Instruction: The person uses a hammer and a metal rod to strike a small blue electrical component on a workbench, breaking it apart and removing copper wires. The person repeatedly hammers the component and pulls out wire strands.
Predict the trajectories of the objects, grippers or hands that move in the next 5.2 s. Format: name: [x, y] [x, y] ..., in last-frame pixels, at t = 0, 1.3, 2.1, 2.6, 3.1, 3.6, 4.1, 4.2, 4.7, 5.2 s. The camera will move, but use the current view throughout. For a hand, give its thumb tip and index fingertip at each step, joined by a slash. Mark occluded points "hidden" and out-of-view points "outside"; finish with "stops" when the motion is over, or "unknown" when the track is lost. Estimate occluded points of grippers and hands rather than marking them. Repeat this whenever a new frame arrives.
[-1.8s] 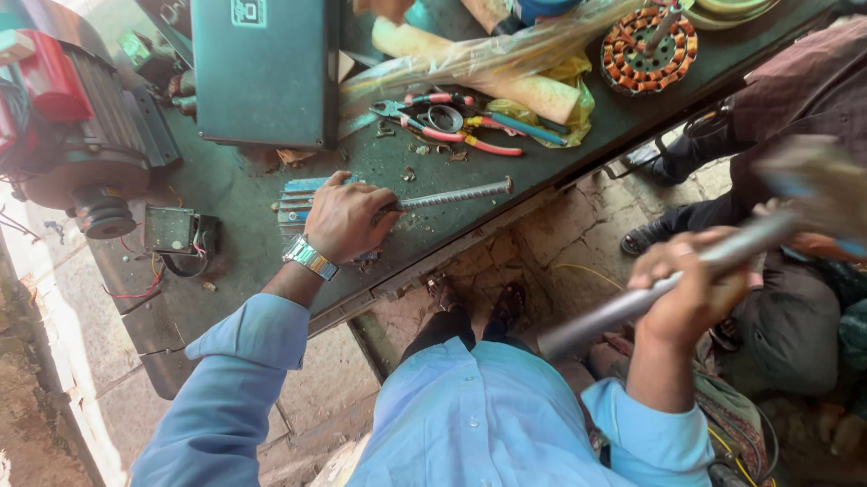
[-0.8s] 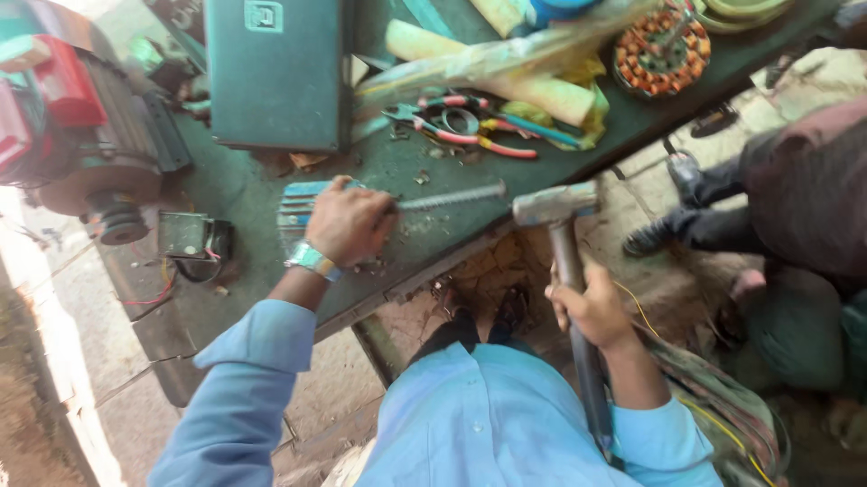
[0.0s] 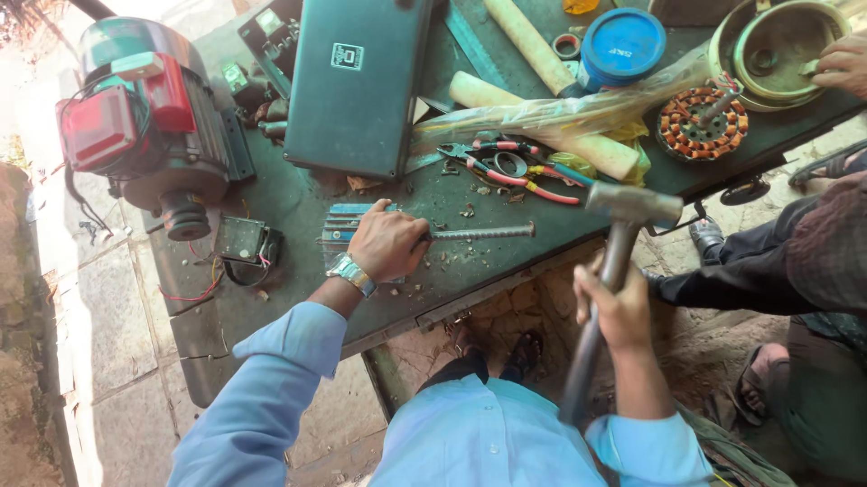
metal-handled hammer: [612, 275] [634, 240] [603, 212] [625, 210] [644, 230] [650, 223] [652, 250] [663, 263] [725, 291] [828, 289]
ribbed metal rod: [474, 233] [528, 240] [493, 239] [521, 230] [549, 230] [557, 226] [552, 231] [549, 229] [543, 232] [537, 229]
blue finned motor housing: [360, 241] [435, 239] [427, 239] [434, 237] [442, 232] [444, 235] [439, 235] stops
left hand: [425, 245]/[416, 243] [441, 287]/[468, 198] [414, 289]/[406, 209] [451, 264]/[437, 206] [499, 250]/[491, 236] [510, 243]/[511, 223] [507, 244]/[490, 239] [505, 244]/[490, 240] [494, 245]/[480, 241] [493, 242]/[479, 237]
right hand: [579, 273]/[592, 270] [614, 229]/[619, 227] [572, 232]/[578, 222] [597, 218]/[600, 211] [624, 217]/[622, 217] [627, 212]/[626, 212] [629, 246]/[628, 240] [639, 263]/[636, 258] [712, 287]/[694, 276] [815, 289]/[785, 273]

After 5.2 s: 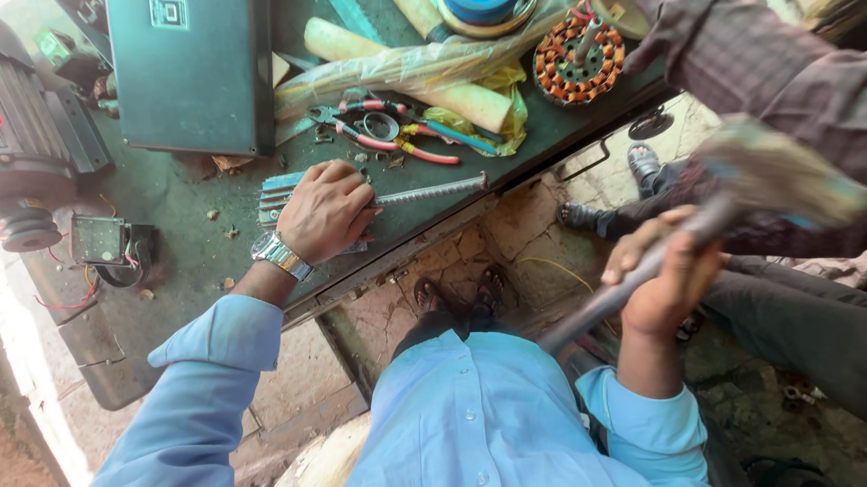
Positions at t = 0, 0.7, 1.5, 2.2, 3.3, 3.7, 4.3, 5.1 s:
metal-handled hammer: [684, 237] [657, 251] [520, 236] [516, 223] [496, 215] [511, 231] [593, 190] [514, 192]
ribbed metal rod: [423, 192] [416, 194] [401, 183] [402, 173] [391, 166] [393, 163] [395, 164] [398, 155]
blue finned motor housing: [306, 212] [301, 211] [291, 213] [291, 206] [286, 206] [289, 205] [288, 206] [296, 197]
left hand: [376, 211]/[361, 207] [367, 211]/[354, 208] [361, 205]/[351, 204] [362, 193]/[345, 195] [359, 190]/[341, 192] [361, 185]/[340, 190] [361, 185]/[347, 186] [358, 181]/[357, 178]
right hand: [670, 238]/[650, 221] [624, 238]/[602, 232] [522, 232]/[516, 240] [499, 212]/[498, 218] [480, 229]/[488, 213] [491, 242]/[496, 206] [562, 182]/[580, 162] [491, 198]/[501, 167]

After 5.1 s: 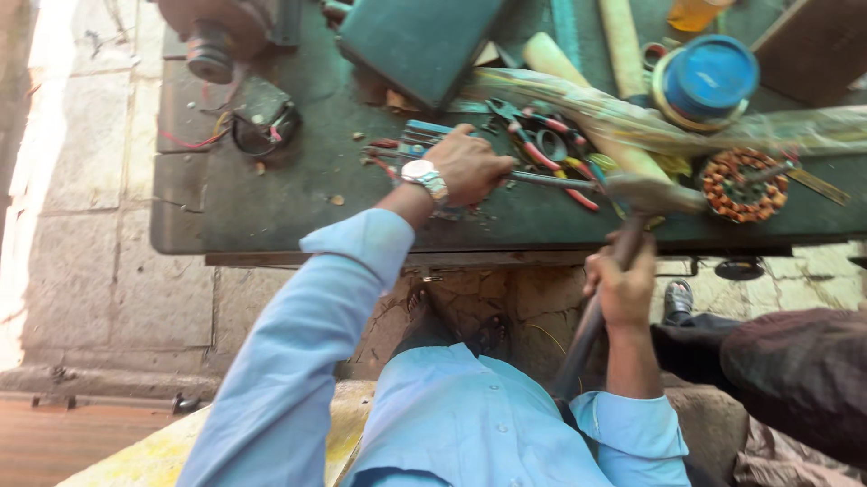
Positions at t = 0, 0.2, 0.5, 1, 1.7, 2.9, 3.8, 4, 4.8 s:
metal-handled hammer: [620, 264] [618, 262] [621, 276] [607, 288] [604, 282] [577, 310] [560, 195] stops
ribbed metal rod: [545, 180] [542, 181] [547, 187] [540, 192] [533, 192] [517, 189] [506, 179] [501, 180] [545, 233]
left hand: [497, 182]/[495, 179] [506, 184]/[498, 181] [521, 195]/[510, 187] [512, 198]/[501, 193] [515, 201]/[504, 191] [501, 199]/[506, 196] [502, 192]/[501, 191] [486, 183]/[491, 168] [354, 158]/[349, 155]
right hand: [603, 258]/[625, 237] [592, 261]/[610, 240] [598, 274]/[614, 256] [591, 280]/[609, 259] [582, 280]/[600, 259] [561, 297]/[574, 280] [533, 184]/[534, 167] [507, 197]/[511, 187] [602, 276]/[608, 267]

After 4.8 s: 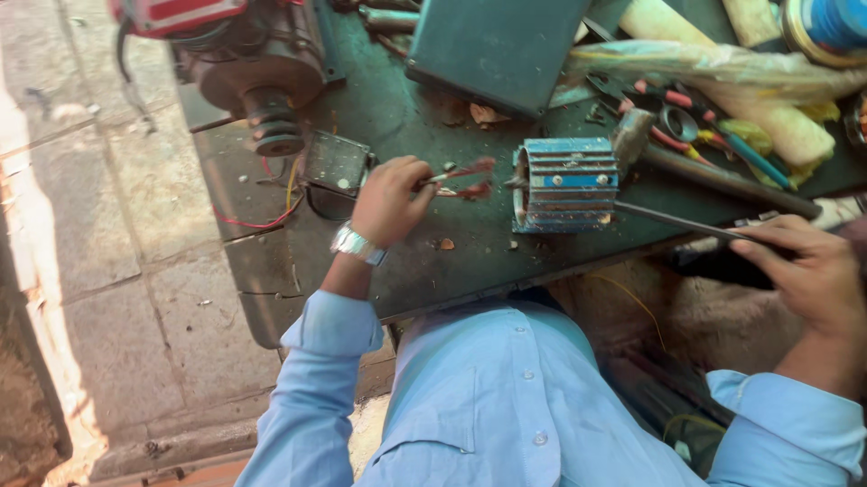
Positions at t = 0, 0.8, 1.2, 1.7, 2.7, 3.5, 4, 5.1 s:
ribbed metal rod: [698, 227] [686, 88] [674, 117] stops
blue finned motor housing: [566, 184] [566, 184] [566, 184] [566, 184] [566, 184] [566, 188] [546, 212] [537, 204]
U-shaped copper wire bundle: [450, 181] [496, 193] [508, 208] [507, 250] [423, 156] [418, 162] stops
left hand: [434, 186]/[426, 183] [462, 208]/[485, 187] [484, 258]/[498, 204] [460, 263]/[457, 241] [426, 174]/[420, 179] [465, 206]/[455, 164] [485, 211]/[486, 183] [488, 219]/[470, 208]
right hand: [736, 246]/[740, 233] [721, 178]/[729, 167] [682, 190]/[679, 186] [543, 237]/[535, 236] [595, 237]/[587, 228] [580, 174]/[608, 127] [588, 167]/[583, 124] [531, 201]/[538, 145]

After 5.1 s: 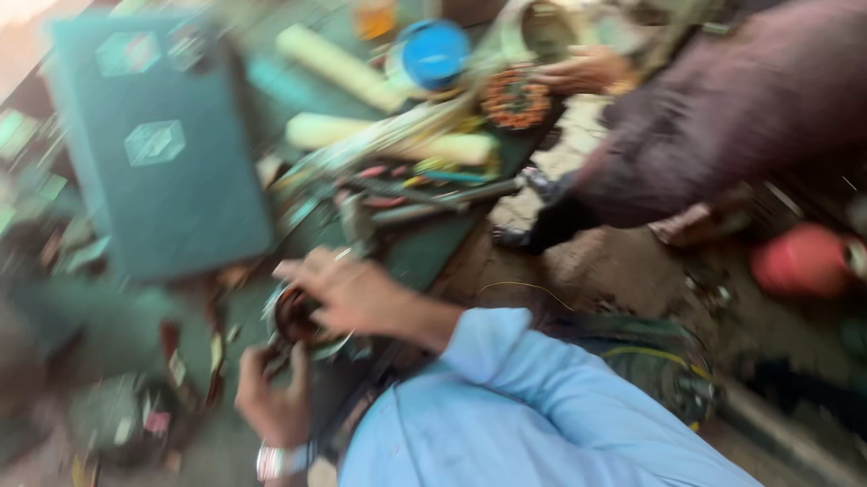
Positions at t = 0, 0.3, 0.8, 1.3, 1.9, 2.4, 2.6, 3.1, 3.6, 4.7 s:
blue finned motor housing: [312, 318] [304, 319] [299, 313] [282, 346] [281, 334] [301, 334] [293, 352] [285, 359] [278, 375] [280, 391]
left hand: [300, 346]/[279, 348] [291, 342]/[266, 338] [278, 330]/[248, 290] [261, 368]/[255, 288] [259, 378]/[298, 312] [288, 376]/[313, 317] [303, 420]/[304, 320] [327, 360]/[302, 309] [309, 378]/[273, 328] [315, 414]/[273, 366]
right hand: [316, 312]/[282, 274] [297, 293]/[282, 275] [305, 299]/[279, 267] [309, 345]/[319, 330] [344, 347]/[342, 334] [341, 371]/[343, 365] [338, 377]/[335, 370] [344, 379]/[350, 373] [349, 387]/[332, 377] [364, 413]/[325, 389]

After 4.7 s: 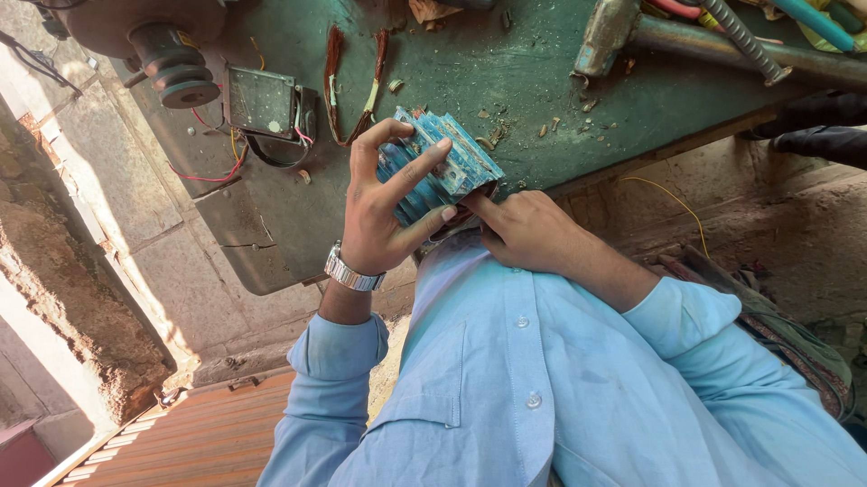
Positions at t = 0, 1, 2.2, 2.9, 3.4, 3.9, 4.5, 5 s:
blue finned motor housing: [433, 173] [441, 156] [483, 116] [466, 118] [453, 124] [458, 127] [445, 130] [429, 133]
left hand: [455, 217]/[443, 145] [467, 188]/[455, 112] [522, 121]/[513, 50] [506, 109]/[493, 37] [487, 126]/[449, 37] [492, 135]/[459, 51] [456, 102]/[407, 50] [427, 86]/[383, 69]
right hand: [486, 236]/[462, 191] [495, 222]/[480, 182] [530, 181]/[516, 131] [530, 164]/[535, 119] [501, 168]/[492, 167] [498, 162]/[492, 167] [500, 151]/[487, 134] [510, 167]/[503, 133]

